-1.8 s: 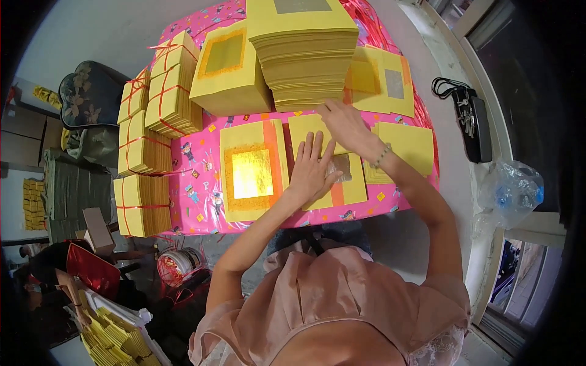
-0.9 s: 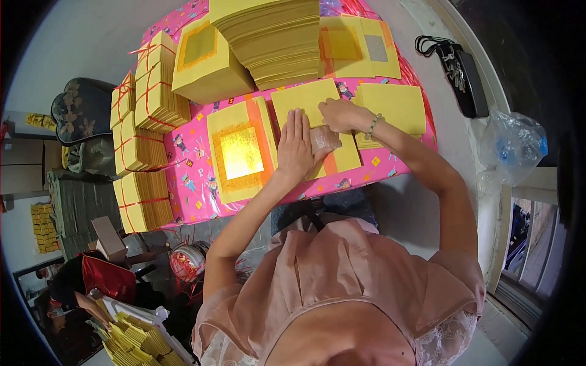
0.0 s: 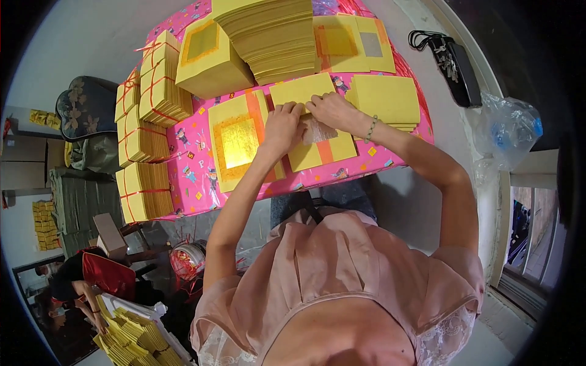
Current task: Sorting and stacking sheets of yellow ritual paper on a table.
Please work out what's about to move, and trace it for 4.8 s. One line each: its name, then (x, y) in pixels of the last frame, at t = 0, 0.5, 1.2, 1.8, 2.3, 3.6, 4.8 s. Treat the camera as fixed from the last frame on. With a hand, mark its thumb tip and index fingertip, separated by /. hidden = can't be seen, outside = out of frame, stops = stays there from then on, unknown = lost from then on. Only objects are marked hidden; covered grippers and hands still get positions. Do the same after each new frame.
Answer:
yellow paper bunch with silver foil: (304, 96) (310, 81) (381, 99) (379, 101) (379, 101) (382, 95) (382, 95)
yellow paper bunch with silver foil: (319, 134) (319, 134) (319, 134) (319, 134) (319, 134) (311, 120) (307, 113)
left hand: (302, 126)/(299, 105) (292, 108)/(304, 87) (364, 125)/(377, 113) (361, 131)/(371, 120) (360, 131)/(368, 110) (319, 165)/(314, 155) (313, 150)/(315, 136)
right hand: (317, 111)/(317, 106) (343, 76)/(353, 64) (407, 107)/(409, 98) (404, 113)/(410, 100) (411, 105)/(413, 95) (343, 155)/(343, 152) (338, 138)/(339, 131)

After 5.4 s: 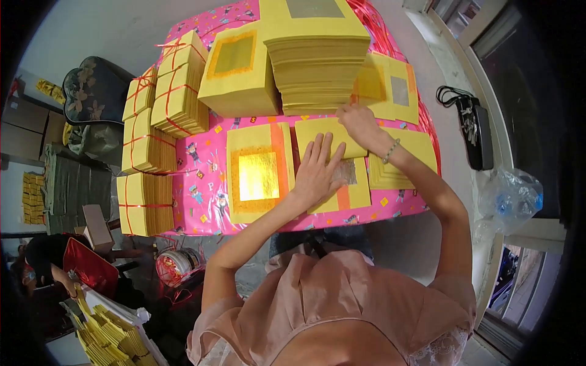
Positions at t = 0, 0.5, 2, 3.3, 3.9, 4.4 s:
yellow paper bunch with silver foil: (331, 138) (330, 139) (326, 137) (375, 124) (408, 152) (404, 157)
left hand: (344, 182)/(343, 143) (345, 178)/(342, 142) (343, 176)/(337, 138) (352, 138)/(374, 116) (380, 168)/(404, 153) (381, 176)/(397, 159)
right hand: (342, 120)/(341, 116) (330, 125)/(326, 119) (341, 158)/(345, 147) (399, 126)/(402, 113) (425, 155)/(424, 145) (420, 159)/(420, 151)

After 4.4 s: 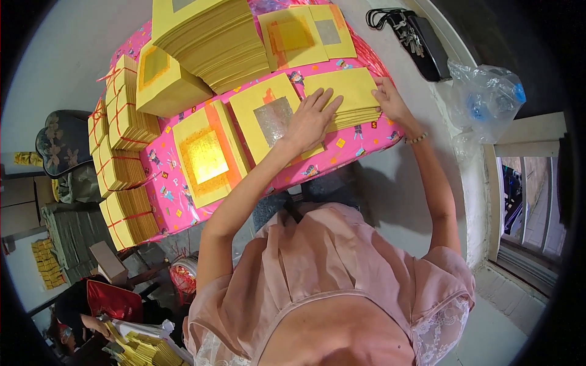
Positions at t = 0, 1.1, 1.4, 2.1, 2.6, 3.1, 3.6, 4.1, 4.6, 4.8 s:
yellow paper bunch with silver foil: (274, 122) (274, 122) (274, 122) (273, 123) (272, 123) (263, 115) (263, 99) stops
left hand: (330, 118)/(341, 96) (311, 132)/(307, 101) (287, 163)/(282, 137) (289, 167)/(282, 153) (287, 160)/(282, 154) (273, 143)/(270, 125) (287, 139)/(279, 107) unknown
right hand: (372, 90)/(371, 83) (352, 93)/(350, 75) (346, 91)/(341, 78) (315, 152)/(316, 147) (313, 153)/(311, 144) (299, 122)/(302, 117) (278, 78)/(285, 75) (269, 85)/(266, 81) (266, 90)/(259, 85) (266, 90)/(258, 84)

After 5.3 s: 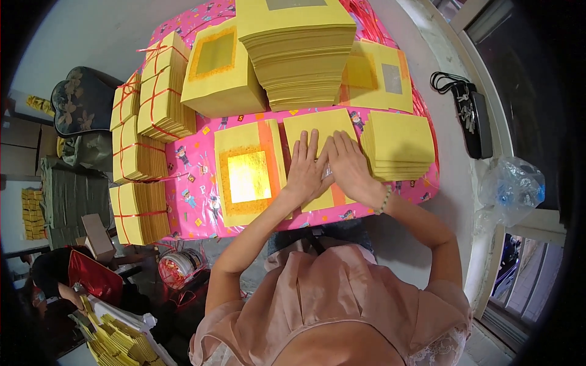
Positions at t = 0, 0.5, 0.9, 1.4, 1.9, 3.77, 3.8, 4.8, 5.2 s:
yellow paper bunch with silver foil: (321, 135) (320, 133) (321, 133) (320, 131) (321, 129) (394, 145) (394, 145) (401, 137) (401, 137)
left hand: (336, 175)/(328, 140) (334, 178)/(329, 140) (326, 178)/(324, 140) (322, 168)/(312, 136) (311, 152)/(315, 131) (369, 170)/(387, 149) (369, 170)/(387, 150) (330, 194)/(330, 167) (325, 207)/(322, 185)
right hand: (335, 159)/(331, 136) (334, 176)/(336, 145) (325, 176)/(334, 146) (327, 165)/(331, 143) (332, 150)/(333, 143) (417, 146)/(423, 131) (415, 145)/(421, 129) (407, 139)/(406, 124) (354, 200)/(355, 192)

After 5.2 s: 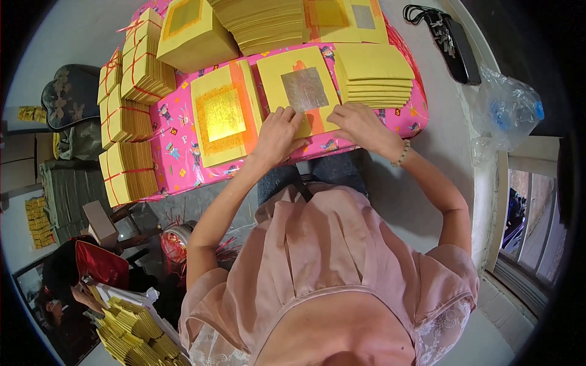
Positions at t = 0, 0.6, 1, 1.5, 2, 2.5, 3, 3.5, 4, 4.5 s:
yellow paper bunch with silver foil: (303, 90) (301, 90) (301, 90) (303, 88) (283, 61) (284, 62) (289, 65) (284, 60) (288, 60) (290, 60)
left hand: (307, 143)/(301, 119) (305, 133)/(303, 126) (304, 130)/(301, 125) (303, 132)/(301, 123) (301, 113)/(302, 83) (313, 111)/(305, 72) unknown
right hand: (336, 131)/(336, 123) (336, 123)/(338, 119) (337, 122)/(338, 118) (326, 130)/(319, 121) (307, 62)/(305, 58) (298, 52)/(291, 49) (293, 57)/(283, 52) (299, 69)/(292, 59) (316, 106)/(312, 82) (311, 114)/(312, 84)

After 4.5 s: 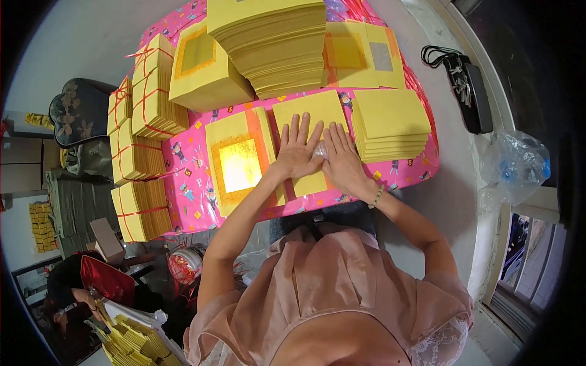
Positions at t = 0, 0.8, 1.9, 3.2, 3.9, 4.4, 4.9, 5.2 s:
yellow paper bunch with silver foil: (310, 115) (309, 112) (371, 85) (383, 121) (379, 113) (394, 109) stops
left hand: (322, 159)/(319, 123) (308, 133)/(313, 112) (337, 102)/(301, 71) (363, 127)/(349, 95) (349, 129)/(341, 105) (246, 183)/(242, 171) (255, 204)/(248, 190) (255, 206)/(250, 193)
right hand: (326, 161)/(328, 130) (328, 143)/(329, 119) (406, 93)/(405, 74) (384, 129)/(390, 104) (388, 120)/(391, 99) (338, 150)/(336, 137) (286, 198)/(285, 189) (284, 194)/(289, 188)

